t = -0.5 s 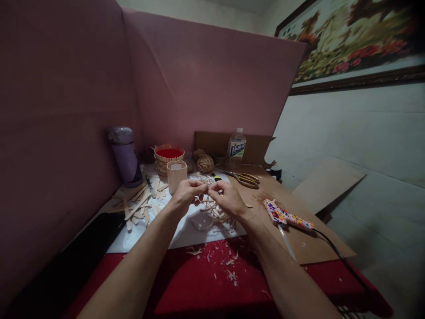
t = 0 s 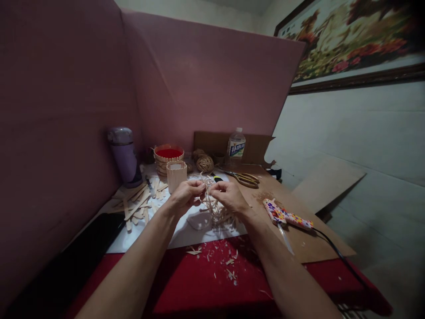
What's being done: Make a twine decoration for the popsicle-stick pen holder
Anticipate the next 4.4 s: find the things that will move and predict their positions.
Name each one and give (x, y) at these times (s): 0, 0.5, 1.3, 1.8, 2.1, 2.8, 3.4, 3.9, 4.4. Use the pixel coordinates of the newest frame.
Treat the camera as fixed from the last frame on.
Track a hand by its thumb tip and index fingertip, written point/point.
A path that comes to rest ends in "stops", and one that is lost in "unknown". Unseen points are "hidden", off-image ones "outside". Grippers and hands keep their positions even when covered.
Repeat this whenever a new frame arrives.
left hand: (211, 187)/(203, 192) (210, 187)/(205, 191) (209, 186)/(205, 188) (210, 187)/(206, 187) (212, 193)/(206, 189) (212, 194)/(209, 186) (212, 194)/(209, 188) (214, 193)/(213, 195) (216, 193)/(214, 195)
right hand: (211, 191)/(211, 195) (210, 191)/(209, 196) (221, 187)/(221, 190) (212, 183)/(208, 187) (207, 185)/(207, 189) (208, 185)/(210, 190) (207, 181)/(211, 189) (212, 183)/(213, 188) (213, 184)/(215, 188)

